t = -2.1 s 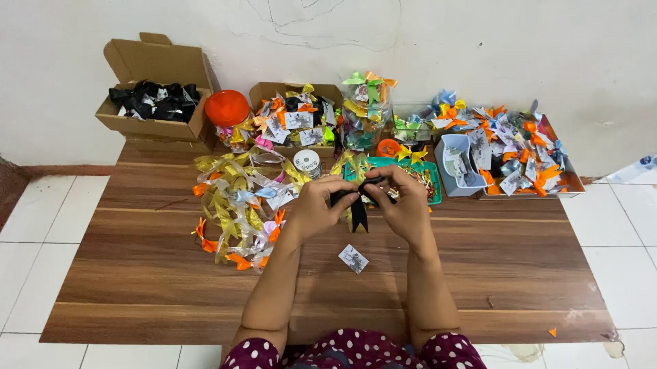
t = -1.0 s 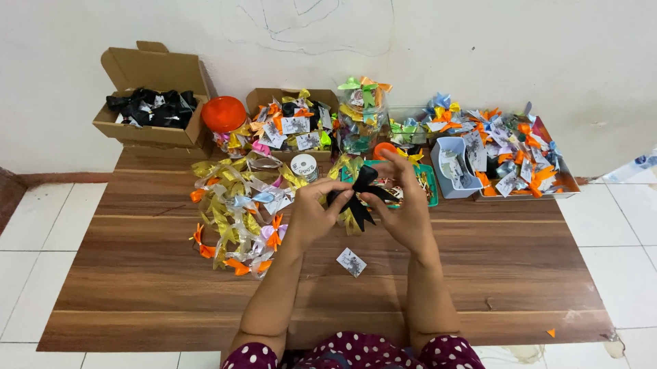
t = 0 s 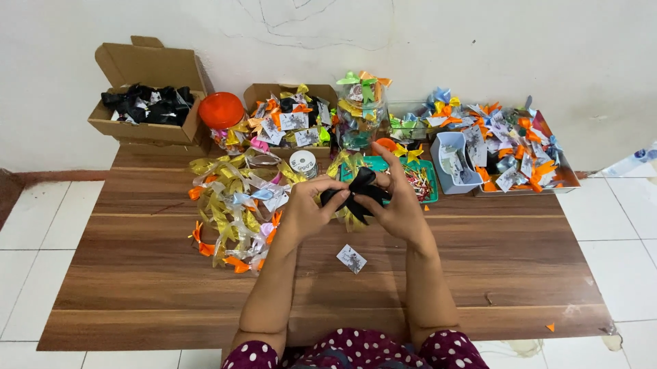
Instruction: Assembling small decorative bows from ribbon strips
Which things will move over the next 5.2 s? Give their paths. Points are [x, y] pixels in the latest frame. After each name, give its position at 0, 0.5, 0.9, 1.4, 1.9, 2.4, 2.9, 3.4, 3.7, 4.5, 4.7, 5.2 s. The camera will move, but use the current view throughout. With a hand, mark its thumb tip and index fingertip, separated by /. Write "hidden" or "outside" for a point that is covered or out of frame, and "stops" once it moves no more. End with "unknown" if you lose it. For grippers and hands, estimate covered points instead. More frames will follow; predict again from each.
black ribbon bow: [356, 191] [355, 194] [355, 195] [353, 199] [351, 200] [353, 206] [356, 203] [357, 199] [358, 190] [355, 182] stops
left hand: [346, 192]/[351, 190] [345, 195]/[350, 193] [349, 196]/[351, 191] [349, 195]/[352, 193] [350, 195]/[349, 190] [351, 204]/[351, 198] [353, 201]/[352, 196] [357, 201]/[356, 194] [357, 196]/[356, 190] [352, 184]/[346, 184] [353, 186]/[347, 185] [356, 191]/[351, 187]
right hand: [356, 198]/[375, 143] [357, 204]/[371, 148] [363, 189]/[361, 185] [359, 190]/[359, 192] [355, 198]/[351, 192] [354, 206]/[354, 199] [360, 207]/[357, 192] [367, 197]/[367, 168] [365, 196]/[372, 156] [357, 193]/[382, 143] [356, 198]/[375, 154] [372, 189]/[378, 151]

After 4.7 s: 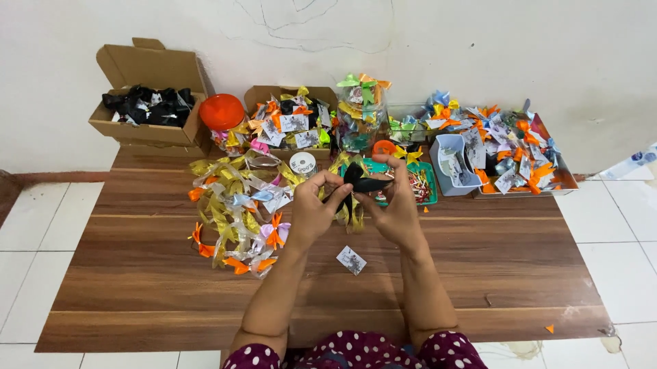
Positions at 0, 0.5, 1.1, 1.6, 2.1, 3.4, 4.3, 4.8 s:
black ribbon bow: [354, 183] [357, 184] [351, 177] [347, 178] [352, 184] [351, 180] [334, 176] [334, 176]
left hand: [352, 187]/[346, 186] [354, 192]/[350, 188] [347, 183]/[345, 180] [346, 182]/[343, 179] [350, 189]/[349, 187] [347, 186]/[346, 182] [333, 178]/[330, 175] [333, 178]/[331, 177]
right hand: [355, 199]/[373, 155] [370, 190]/[376, 152] [360, 199]/[391, 142] [351, 203]/[372, 145] [363, 180]/[362, 172] [355, 194]/[373, 147] [448, 166]/[455, 163] [453, 163]/[455, 161]

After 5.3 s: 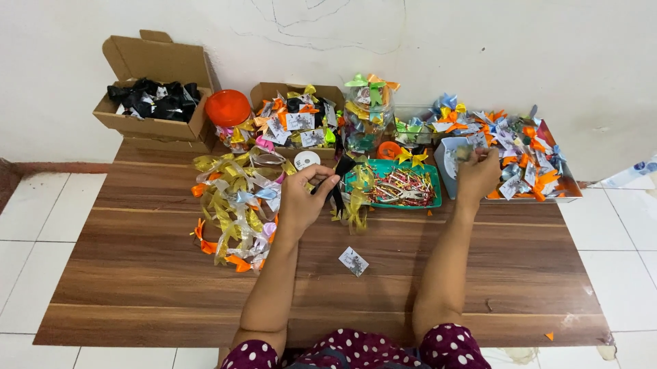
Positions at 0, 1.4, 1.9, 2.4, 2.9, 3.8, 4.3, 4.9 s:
black ribbon bow: [340, 176] [341, 176] [348, 182] [352, 183] [354, 182] [341, 178] [347, 182] [350, 184]
small printed paper tag: [465, 154] [377, 185] [377, 189] [375, 189] [376, 189] [363, 199] [375, 193] [372, 194]
left hand: [338, 177]/[336, 175] [340, 179]/[336, 174] [351, 187]/[346, 182] [352, 187]/[348, 183] [355, 188]/[351, 182] [342, 182]/[338, 179] [347, 185]/[344, 181] [351, 189]/[348, 185]
right hand: [474, 155]/[478, 154] [370, 187]/[370, 179] [368, 193]/[369, 183] [368, 194]/[366, 183] [367, 194]/[370, 184] [357, 215]/[349, 195] [369, 191]/[371, 185] [366, 194]/[369, 188]

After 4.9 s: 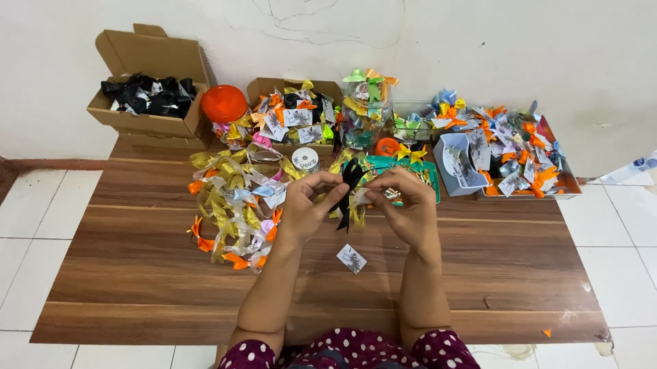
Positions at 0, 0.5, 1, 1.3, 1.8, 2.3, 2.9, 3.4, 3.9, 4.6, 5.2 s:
black ribbon bow: [348, 182] [350, 185] [353, 186] [354, 187] [351, 186] [347, 196] [354, 196] [349, 194] [350, 196] [355, 187] [359, 186]
small printed paper tag: [371, 193] [369, 191] [371, 191] [372, 191] [366, 193] [363, 207] [367, 208] [368, 208] [368, 207] [369, 200] [371, 200]
left hand: [350, 188]/[346, 183] [348, 187]/[347, 184] [355, 192]/[354, 186] [354, 195]/[353, 187] [352, 190]/[351, 184] [356, 197]/[361, 190] [360, 199]/[360, 192] [357, 199]/[356, 193] [362, 199]/[358, 193] [352, 191]/[349, 186] [358, 192]/[358, 187]
right hand: [364, 193]/[367, 187] [363, 191]/[365, 183] [360, 186]/[369, 177] [359, 187]/[368, 177] [362, 186]/[359, 196] [354, 187]/[359, 195] [360, 189]/[362, 181] [367, 186]/[356, 191] [368, 186]/[365, 191] [380, 182]/[371, 168] [375, 178]/[386, 144]

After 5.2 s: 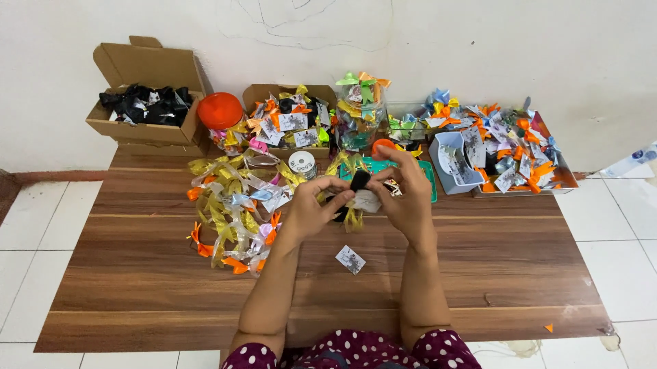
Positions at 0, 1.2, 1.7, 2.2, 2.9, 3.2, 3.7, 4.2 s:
black ribbon bow: [354, 187] [358, 188] [353, 192] [358, 195] [368, 196] [365, 190] [349, 192] [348, 198]
small printed paper tag: [366, 201] hidden [357, 175] [358, 175] [360, 178] [359, 177] hidden hidden
left hand: [353, 193]/[354, 188] [356, 189]/[357, 184] [357, 189]/[359, 187] [362, 191]/[362, 192] [368, 194]/[367, 197] [365, 191]/[366, 190] [358, 191]/[357, 188] [362, 193]/[361, 193]
right hand: [370, 179]/[379, 144] [362, 194]/[363, 170] [362, 186]/[361, 181] [366, 183]/[367, 189] [368, 191]/[372, 196] [366, 188]/[367, 187] [359, 184]/[362, 186] [362, 187]/[367, 192]

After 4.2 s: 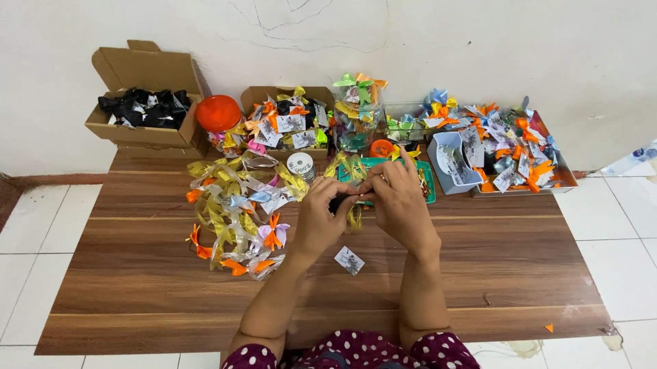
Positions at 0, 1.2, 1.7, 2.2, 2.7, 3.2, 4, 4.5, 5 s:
black ribbon bow: [345, 199] [353, 185] [350, 186] [343, 183] [341, 161] [309, 97] [288, 104] stops
small printed paper tag: hidden [363, 197] [359, 196] [352, 194] [350, 169] [303, 101] [287, 106] stops
light blue ribbon bow: [258, 197] [258, 197] [258, 197] [258, 197] [258, 197] [258, 197] [258, 197] [294, 188] [331, 179]
left hand: [359, 195]/[358, 194] [352, 191]/[353, 189] [348, 188]/[349, 194] [339, 184]/[342, 191] [290, 154]/[295, 150] [279, 161]/[276, 151] [305, 162]/[300, 150] [306, 162]/[302, 150] [324, 185]/[318, 165]
right hand: [359, 188]/[364, 193] [364, 193]/[376, 143] [361, 189]/[370, 141] [353, 196]/[362, 144] [360, 173]/[370, 158] [315, 117]/[317, 103] [274, 182]/[278, 169] [302, 181]/[299, 167] [347, 181]/[343, 170]

